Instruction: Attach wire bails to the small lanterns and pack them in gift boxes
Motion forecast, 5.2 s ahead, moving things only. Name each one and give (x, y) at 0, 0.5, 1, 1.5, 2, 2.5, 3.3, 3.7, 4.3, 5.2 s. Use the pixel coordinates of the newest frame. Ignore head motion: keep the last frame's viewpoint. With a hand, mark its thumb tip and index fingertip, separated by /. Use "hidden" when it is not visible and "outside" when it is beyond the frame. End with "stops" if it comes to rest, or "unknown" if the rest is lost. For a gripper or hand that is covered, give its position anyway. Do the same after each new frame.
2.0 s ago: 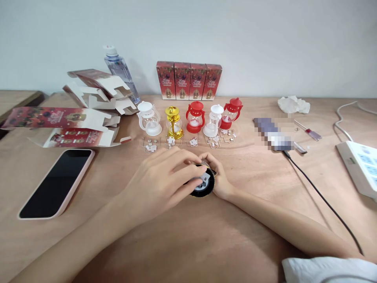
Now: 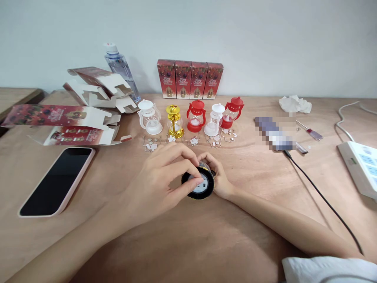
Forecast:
bronze and black lantern: (199, 180) (201, 178) (202, 182) (198, 183) (196, 186) (194, 177) (192, 170) (198, 179) (205, 158) (202, 163)
white battery cover: (200, 183) (201, 178) (203, 186) (197, 188) (194, 194) (191, 189) (189, 187) (193, 192) (207, 146) (202, 157)
left hand: (200, 173)/(199, 181) (197, 172)/(196, 179) (202, 183)/(197, 186) (198, 183)/(201, 170) (194, 185)/(191, 182) (195, 181)/(197, 180) (192, 175)/(195, 179) (199, 185)/(200, 185) (162, 168)/(161, 160) (162, 174)/(160, 178)
right hand: (192, 179)/(199, 166) (195, 175)/(200, 164) (193, 178)/(199, 166) (192, 181)/(198, 168) (195, 182)/(195, 170) (218, 151)/(218, 134) (252, 128)/(260, 119) (198, 178)/(199, 161) (193, 185)/(195, 166) (190, 189)/(191, 167)

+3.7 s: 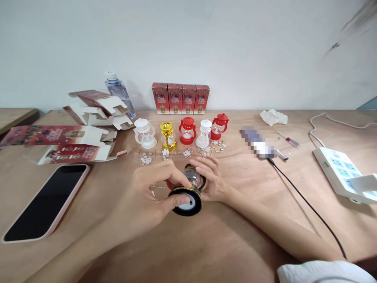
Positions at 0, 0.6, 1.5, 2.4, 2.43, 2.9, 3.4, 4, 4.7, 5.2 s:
bronze and black lantern: (190, 189) (197, 169) (194, 174) (187, 187) (187, 187) (193, 185) (187, 185) (190, 184) (190, 186) (195, 183)
white battery cover: (186, 202) (198, 158) (194, 169) (187, 189) (187, 189) (192, 185) (186, 186) (188, 186) (187, 191) (185, 192)
left hand: (190, 194)/(190, 193) (157, 181)/(156, 174) (157, 187)/(155, 191) (152, 181)/(153, 184) (152, 181)/(152, 184) (155, 185)/(154, 185) (162, 189)/(166, 187) (184, 184)/(184, 183) (182, 186)/(183, 189) (186, 186)/(186, 178)
right hand: (192, 189)/(191, 172) (186, 196)/(188, 177) (183, 200)/(184, 178) (181, 203)/(184, 183) (182, 203)/(184, 183) (184, 190)/(191, 175) (184, 191)/(188, 177) (189, 186)/(191, 175) (191, 186)/(191, 175) (200, 175)/(196, 170)

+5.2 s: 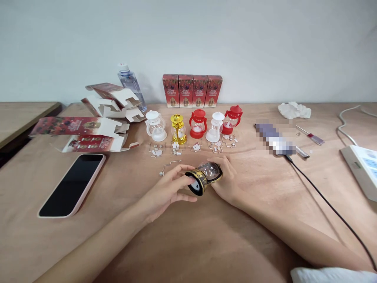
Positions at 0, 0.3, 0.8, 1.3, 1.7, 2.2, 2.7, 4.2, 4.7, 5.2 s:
bronze and black lantern: (204, 177) (204, 179) (203, 180) (203, 180) (206, 171) (214, 155) (214, 154) (199, 189) (200, 184) (197, 185)
white battery cover: (195, 185) (193, 189) (194, 187) (194, 184) (194, 182) (178, 169) stops
silver button battery: hidden hidden hidden hidden (198, 178) (187, 186) (187, 186) (191, 192) hidden hidden
left hand: (196, 178)/(196, 171) (195, 183)/(198, 173) (194, 184)/(202, 178) (193, 186)/(200, 176) (191, 183)/(201, 173) (185, 173)/(188, 167) (171, 199)/(171, 195) (183, 188)/(186, 185) (162, 173)/(161, 174) (167, 174)/(167, 175)
right hand: (210, 169)/(207, 164) (208, 168)/(205, 164) (209, 168)/(204, 165) (210, 168)/(203, 165) (214, 166)/(209, 159) (209, 161)/(215, 152) (205, 160)/(214, 151) (195, 187)/(196, 175) stops

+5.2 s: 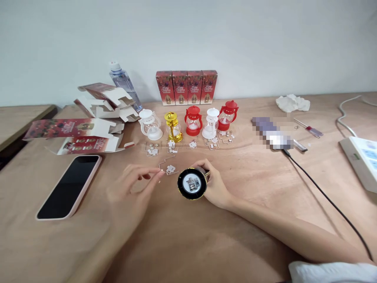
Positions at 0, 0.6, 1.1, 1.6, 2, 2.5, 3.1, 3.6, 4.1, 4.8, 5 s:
bent wire bail: (165, 165) (165, 165) (165, 165) (169, 201) (174, 261) stops
white battery cover: (171, 169) (171, 169) (172, 168) (181, 169) (194, 174) (180, 187) (192, 183) (192, 186) stops
silver button battery: (161, 171) (188, 185) hidden hidden hidden hidden hidden hidden hidden hidden hidden
left hand: (161, 172)/(161, 173) (185, 192)/(192, 191) (169, 169)/(169, 165) (171, 165)/(176, 161) (186, 171)/(190, 169) (176, 173)/(179, 184) (184, 171)/(178, 182) (183, 172)/(182, 182) (188, 174)/(183, 182) (195, 176)/(195, 175) (197, 179)/(196, 173)

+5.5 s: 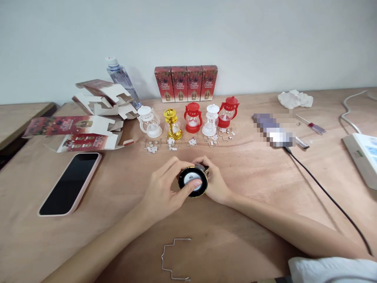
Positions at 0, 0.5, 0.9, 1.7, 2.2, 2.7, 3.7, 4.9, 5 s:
small white plastic tab: (158, 176) (158, 176) (159, 175) hidden hidden (181, 177) hidden hidden hidden
left hand: (197, 178)/(195, 172) (181, 172)/(183, 161) (159, 175)/(154, 175) (145, 176)/(153, 179) (152, 172)/(153, 180) (171, 175)/(179, 175) (178, 190)/(182, 193) (175, 190)/(182, 200) (176, 190)/(183, 196)

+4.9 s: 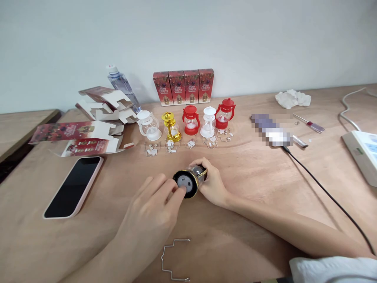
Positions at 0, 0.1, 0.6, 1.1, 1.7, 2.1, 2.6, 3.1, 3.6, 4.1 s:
bronze and black lantern: (190, 181) (190, 181) (190, 181) (190, 179) (184, 172) (190, 165) (197, 167) (205, 169) (195, 183) (189, 183)
bent wire bail: (173, 259) (173, 259) (173, 259) (173, 259) (173, 259) (173, 259) (173, 259) (178, 247) (167, 170) (155, 180)
left hand: (172, 191)/(179, 200) (173, 190)/(181, 197) (179, 194)/(187, 191) (181, 184)/(182, 192) (164, 175)/(162, 180) (170, 184)/(173, 180) (172, 220)/(172, 228) (170, 225)/(171, 234) (167, 173)/(167, 169) (153, 167)/(152, 167)
right hand: (196, 180)/(191, 170) (195, 180)/(191, 170) (193, 180)/(191, 170) (196, 179)/(192, 169) (183, 189)/(195, 165) (196, 165)/(200, 156) (207, 149)/(201, 153) (204, 147)/(199, 154) (195, 184)/(186, 168) (189, 181)/(179, 169)

